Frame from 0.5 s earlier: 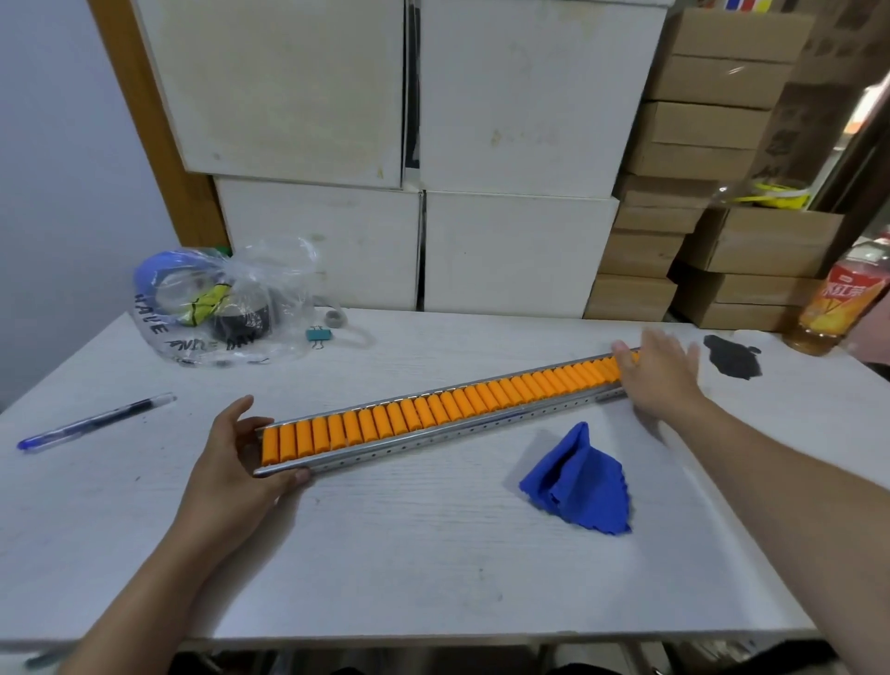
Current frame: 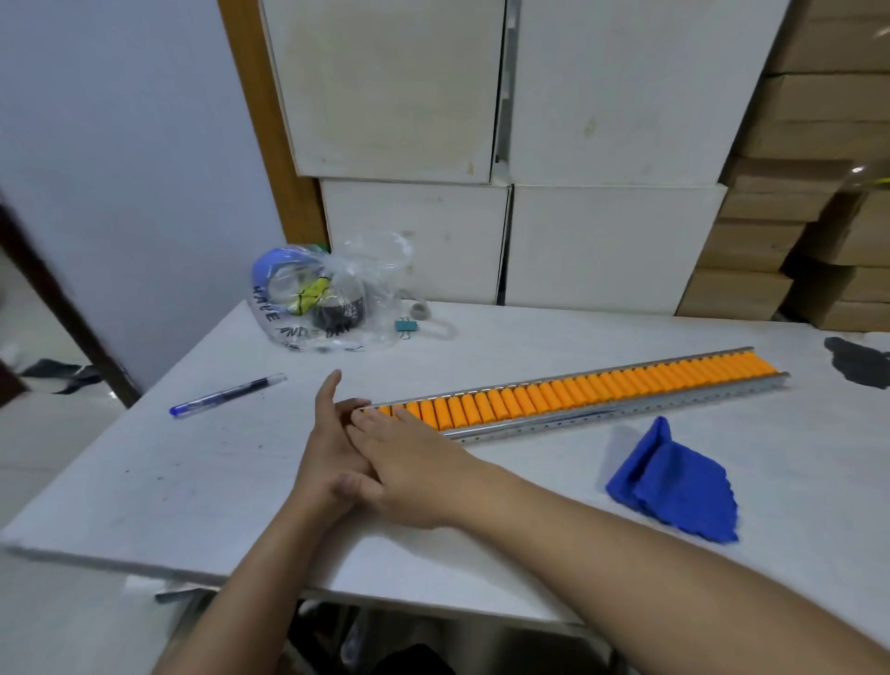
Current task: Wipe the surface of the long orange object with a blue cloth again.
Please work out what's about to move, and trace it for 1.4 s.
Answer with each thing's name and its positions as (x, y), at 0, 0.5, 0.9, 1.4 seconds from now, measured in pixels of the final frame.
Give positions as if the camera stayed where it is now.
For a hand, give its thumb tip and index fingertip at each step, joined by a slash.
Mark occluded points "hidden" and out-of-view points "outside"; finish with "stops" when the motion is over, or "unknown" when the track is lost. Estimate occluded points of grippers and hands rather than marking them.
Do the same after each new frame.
long orange roller track: (584, 392) (564, 399) stops
left hand: (403, 445)/(343, 369) (405, 453)/(362, 378) stops
right hand: (339, 474)/(351, 418) (560, 408)/(572, 419) (772, 365)/(778, 389) (749, 353)/(762, 366)

